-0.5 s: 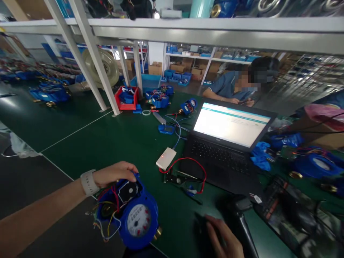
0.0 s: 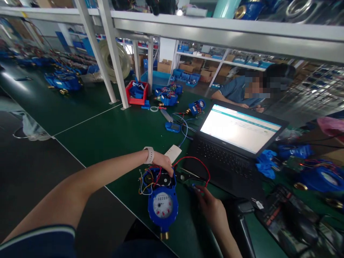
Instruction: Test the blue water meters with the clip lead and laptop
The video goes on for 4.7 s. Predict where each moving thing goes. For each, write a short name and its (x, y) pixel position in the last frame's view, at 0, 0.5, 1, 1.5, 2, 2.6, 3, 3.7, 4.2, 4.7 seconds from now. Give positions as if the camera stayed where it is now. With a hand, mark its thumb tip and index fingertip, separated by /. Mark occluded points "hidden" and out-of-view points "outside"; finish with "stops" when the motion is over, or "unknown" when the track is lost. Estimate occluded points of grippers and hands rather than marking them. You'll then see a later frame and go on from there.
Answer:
red clip lead: (203, 187) (217, 191) (210, 180) (187, 171) (183, 171) (183, 171) (184, 170) stops
green circuit board with display: hidden hidden (151, 158) (160, 172) (161, 173) (165, 176) (165, 176) (167, 178) stops
left hand: (176, 179)/(172, 177) (134, 172)/(140, 180) (152, 163)/(152, 158) (166, 176)/(164, 170) (166, 176)/(164, 171) (167, 181)/(167, 174) (168, 182)/(168, 174) (169, 185)/(170, 178) stops
right hand: (198, 192)/(195, 188) (215, 193)/(219, 193) (209, 186)/(209, 177) (183, 181)/(181, 173) (182, 180)/(180, 174) (181, 179)/(178, 174) (181, 178)/(179, 173) (182, 178)/(179, 174) (183, 180)/(180, 175) (183, 181)/(181, 175)

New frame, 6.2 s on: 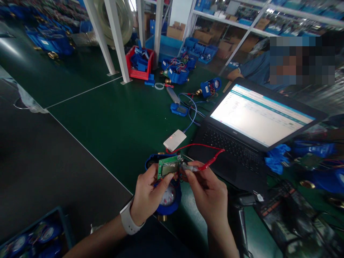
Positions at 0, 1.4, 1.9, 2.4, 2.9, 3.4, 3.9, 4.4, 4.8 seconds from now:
left hand: (172, 174)/(174, 167) (172, 174)/(174, 168) (171, 169)/(171, 162) (170, 168)/(170, 161) (170, 171)/(169, 162) (171, 174)/(173, 168) stops

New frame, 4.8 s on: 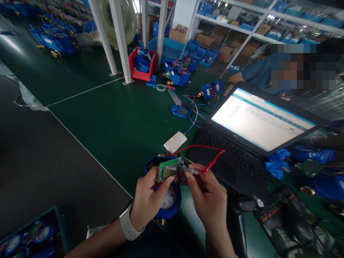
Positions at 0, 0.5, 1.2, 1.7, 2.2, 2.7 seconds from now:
red clip lead: (202, 171) (201, 171) (202, 172) (202, 172) (203, 173) (214, 178)
green circuit board with display: (170, 169) (169, 169) (170, 170) (170, 170) (170, 170) (161, 159)
left hand: (173, 177)/(174, 170) (172, 176)/(175, 171) (172, 177)/(174, 172) (172, 177)/(174, 171) (172, 176)/(173, 171) (165, 167)/(164, 158)
right hand: (187, 174)/(185, 169) (187, 174)/(186, 169) (187, 174)/(186, 170) (187, 175)/(186, 170) (187, 176)/(185, 170) (204, 181)/(202, 169)

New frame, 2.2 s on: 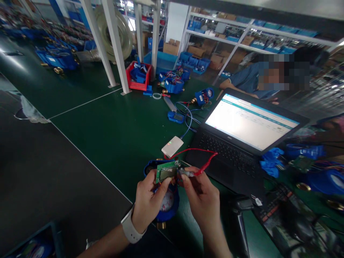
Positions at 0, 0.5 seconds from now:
red clip lead: (197, 173) (208, 177)
green circuit board with display: (167, 172) (158, 162)
left hand: (169, 178)/(170, 173) (162, 169)/(161, 162)
right hand: (183, 177)/(181, 171) (199, 180)/(197, 170)

